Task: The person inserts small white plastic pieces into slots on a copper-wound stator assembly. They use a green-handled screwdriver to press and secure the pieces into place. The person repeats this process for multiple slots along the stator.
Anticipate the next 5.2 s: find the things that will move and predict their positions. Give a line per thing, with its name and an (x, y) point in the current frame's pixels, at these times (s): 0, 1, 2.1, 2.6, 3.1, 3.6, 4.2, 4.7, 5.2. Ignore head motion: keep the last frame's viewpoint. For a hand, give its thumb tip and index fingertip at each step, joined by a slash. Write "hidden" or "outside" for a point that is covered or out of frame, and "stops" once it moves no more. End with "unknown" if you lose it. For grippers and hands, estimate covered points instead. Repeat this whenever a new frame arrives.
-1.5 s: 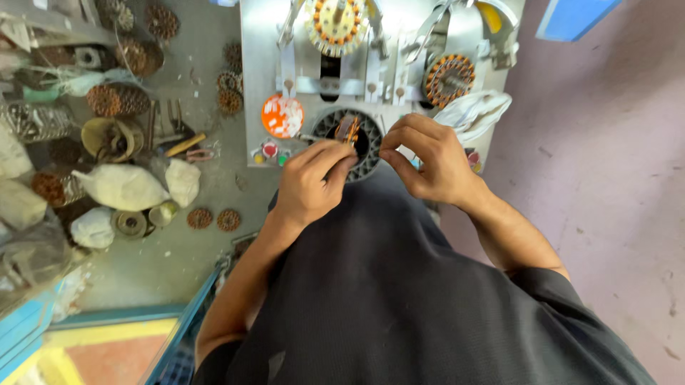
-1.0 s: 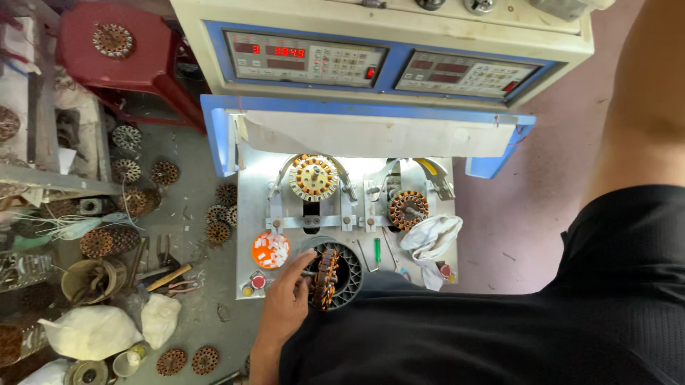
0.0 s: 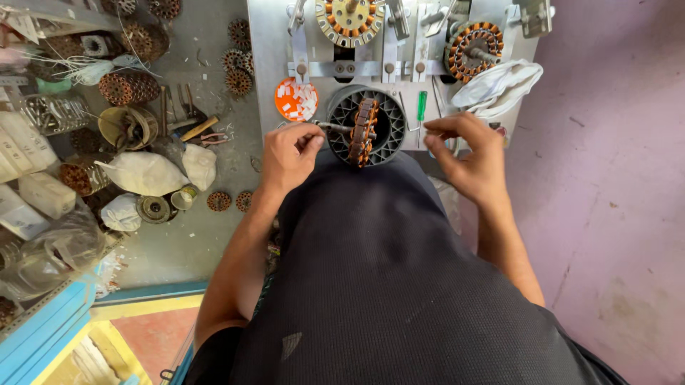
copper-wound stator with steel shaft: (364, 130) (388, 138) (375, 128) (387, 130) (388, 144) (380, 126) (379, 130) (377, 133) (389, 129)
left hand: (317, 136)/(316, 131) (375, 148)/(380, 125) (355, 137)/(358, 130) (370, 143)/(367, 138) (364, 151)/(367, 150) (360, 121)/(364, 119) (357, 137)/(355, 100) (362, 138)/(380, 110) (375, 131)/(391, 104)
right hand: (430, 138)/(432, 124) (391, 158)/(397, 135) (354, 162)/(384, 122) (371, 165)/(383, 131) (385, 192)/(390, 143) (363, 169)/(385, 120) (417, 110)/(433, 101) (419, 109)/(432, 106) unknown

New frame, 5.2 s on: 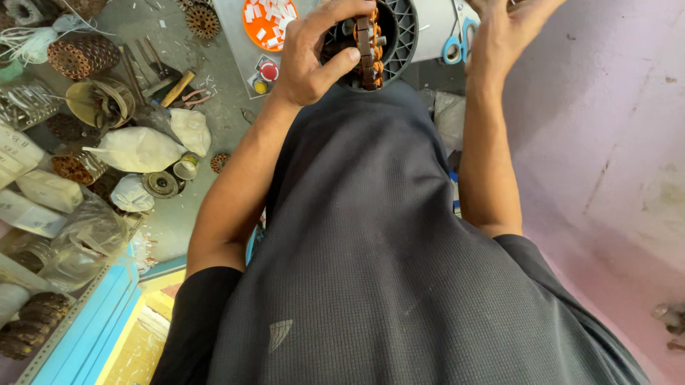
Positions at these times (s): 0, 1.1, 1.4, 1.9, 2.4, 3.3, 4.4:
copper-wound stator with steel shaft: (368, 47) (400, 19) (395, 12) (387, 7) stops
green-handled screwdriver: hidden (466, 34) (497, 15) (455, 16) (529, 33) (458, 75) (414, 61)
left hand: (352, 54)/(365, 9) (385, 40)/(387, 26) (378, 35)/(387, 18) (379, 34)/(384, 19) (271, 22)/(260, 17) (270, 6)/(265, 9) (378, 48)/(376, 39)

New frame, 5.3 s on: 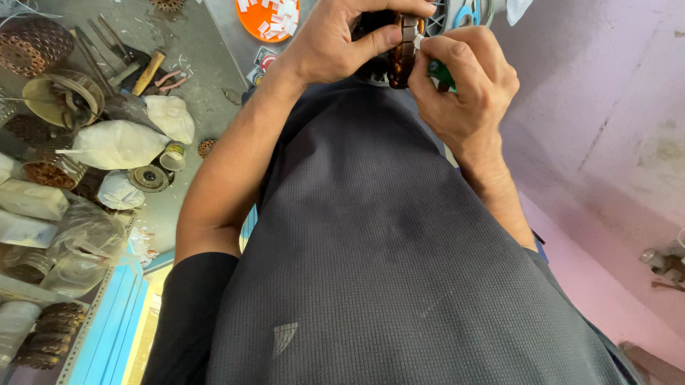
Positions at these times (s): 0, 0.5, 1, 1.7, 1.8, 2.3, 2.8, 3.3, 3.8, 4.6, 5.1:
copper-wound stator with steel shaft: (406, 45) (402, 51) (401, 49) (406, 31) (406, 34) (405, 44) (411, 29) (410, 34) (405, 38) (422, 22) (422, 22)
green-handled screwdriver: (440, 73) (460, 40) (471, 20) (516, 23) (501, 36) (442, 65) (502, 74) (497, 60) (531, 11) (620, 15) (483, 18)
small white plastic piece: (418, 43) (416, 51) (411, 54) (407, 47) (408, 44) hidden hidden hidden hidden hidden hidden
left hand: (404, 33)/(425, 8) (398, 45)/(416, 14) (403, 69)/(421, 3) (408, 78)/outside (407, 79)/outside (409, 82)/outside (402, 26)/outside (408, 30)/outside (402, 30)/outside outside (273, 8)/outside
right hand: (425, 49)/(428, 44) (420, 50)/(429, 37) (419, 44)/(433, 31) (484, 21)/outside (443, 35)/outside (412, 48)/(440, 36) (467, 51)/(564, 69) (456, 33)/(515, 58) (481, 5)/outside outside (461, 6)/outside

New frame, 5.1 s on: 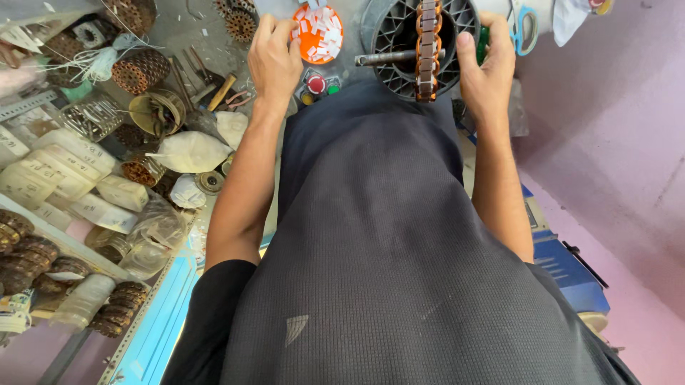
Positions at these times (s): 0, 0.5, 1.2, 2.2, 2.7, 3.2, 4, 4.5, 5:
copper-wound stator with steel shaft: (428, 51) (428, 51) (428, 51) (428, 51) (428, 51) (409, 25) (411, 26) (415, 30) (415, 31)
green-handled screwdriver: (483, 45) (520, 17) (536, 31) (489, 67) (472, 37) (451, 35) (426, 17) outside outside
small white plastic piece: hidden hidden (311, 33) (440, 58) (429, 21) (414, 16) (407, 6) (416, 25) (414, 31)
left hand: (296, 40)/(292, 28) (304, 56)/(295, 53) (318, 42)/(310, 40) (434, 59)/(428, 50) (413, 32)/(406, 11) (396, 30)/outside (395, 19)/outside (404, 42)/outside (409, 43)/outside
right hand: (462, 34)/(469, 22) (490, 3)/outside (493, 18)/(500, 6) (448, 60)/(457, 47) (440, 23)/(447, 15) (420, 20)/(425, 9) (418, 18)/(415, 4) (422, 21)/(430, 8) (422, 24)/(429, 3)

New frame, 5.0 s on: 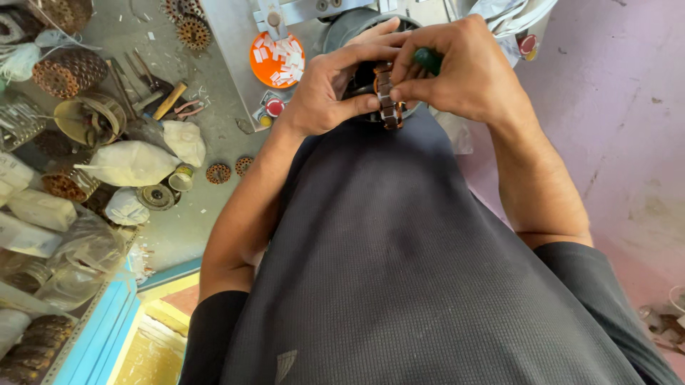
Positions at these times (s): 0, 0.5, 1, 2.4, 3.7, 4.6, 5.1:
copper-wound stator with steel shaft: (387, 90) (397, 81) (392, 76) (399, 80) (417, 80) stops
green-handled screwdriver: (427, 61) (478, 53) (505, 61) (482, 41) (501, 83) (469, 121) hidden
small white plastic piece: (387, 96) (399, 87) hidden hidden hidden hidden hidden
small white plastic piece: hidden hidden hidden hidden hidden (352, 93) (398, 145)
left hand: (383, 108)/(396, 53) (400, 104)/(406, 36) (406, 110)/(403, 25) (393, 83)/(408, 55) (268, 61)/(267, 54) (341, 97)/(333, 93) (385, 148)/(385, 134)
right hand: (395, 90)/(402, 73) (455, 57)/(479, 18) (465, 61)/(550, 32) (443, 52)/(517, 1) (478, 67)/(494, 40) (424, 116)/(430, 94) (407, 146)/(414, 135)

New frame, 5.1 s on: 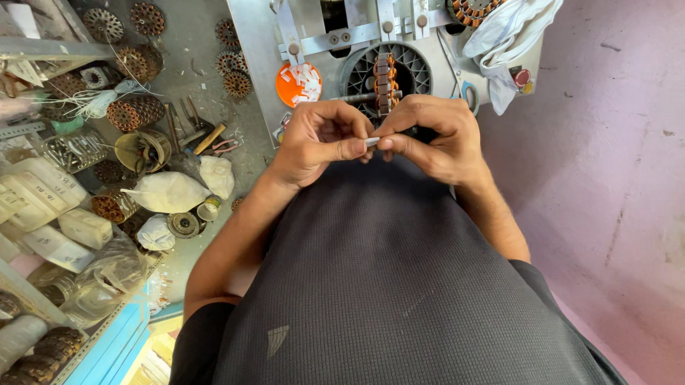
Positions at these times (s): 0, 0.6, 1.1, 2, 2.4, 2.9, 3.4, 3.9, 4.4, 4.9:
copper-wound stator with steel shaft: (385, 86) (385, 86) (385, 86) (385, 86) (385, 86) (385, 86) (383, 104) (380, 112) stops
green-handled screwdriver: hidden hidden (418, 139) (409, 132) (421, 131) (416, 135) (433, 141) (421, 143) (410, 132) (426, 102)
small white plastic piece: (371, 141) (373, 132) (373, 129) (369, 118) (373, 118) (376, 127) (399, 117) (390, 113) (385, 110) (385, 117)
left hand: (361, 144)/(362, 134) (364, 129)/(369, 127) (371, 130)/(369, 125) (361, 118)/(362, 114) (369, 123)/(365, 117) (371, 131)/(367, 126) (376, 118)/(371, 98) (372, 118)/(385, 91) (377, 110)/(387, 94) (374, 131)/(384, 97)
right hand: (378, 141)/(383, 131) (382, 126)/(377, 117) (376, 136)/(378, 118) (372, 123)/(375, 107) (380, 118)/(386, 111) (386, 125)/(387, 119) (405, 118)/(408, 116) (394, 117)/(400, 111) (394, 116)/(392, 112) (388, 118)/(392, 107)

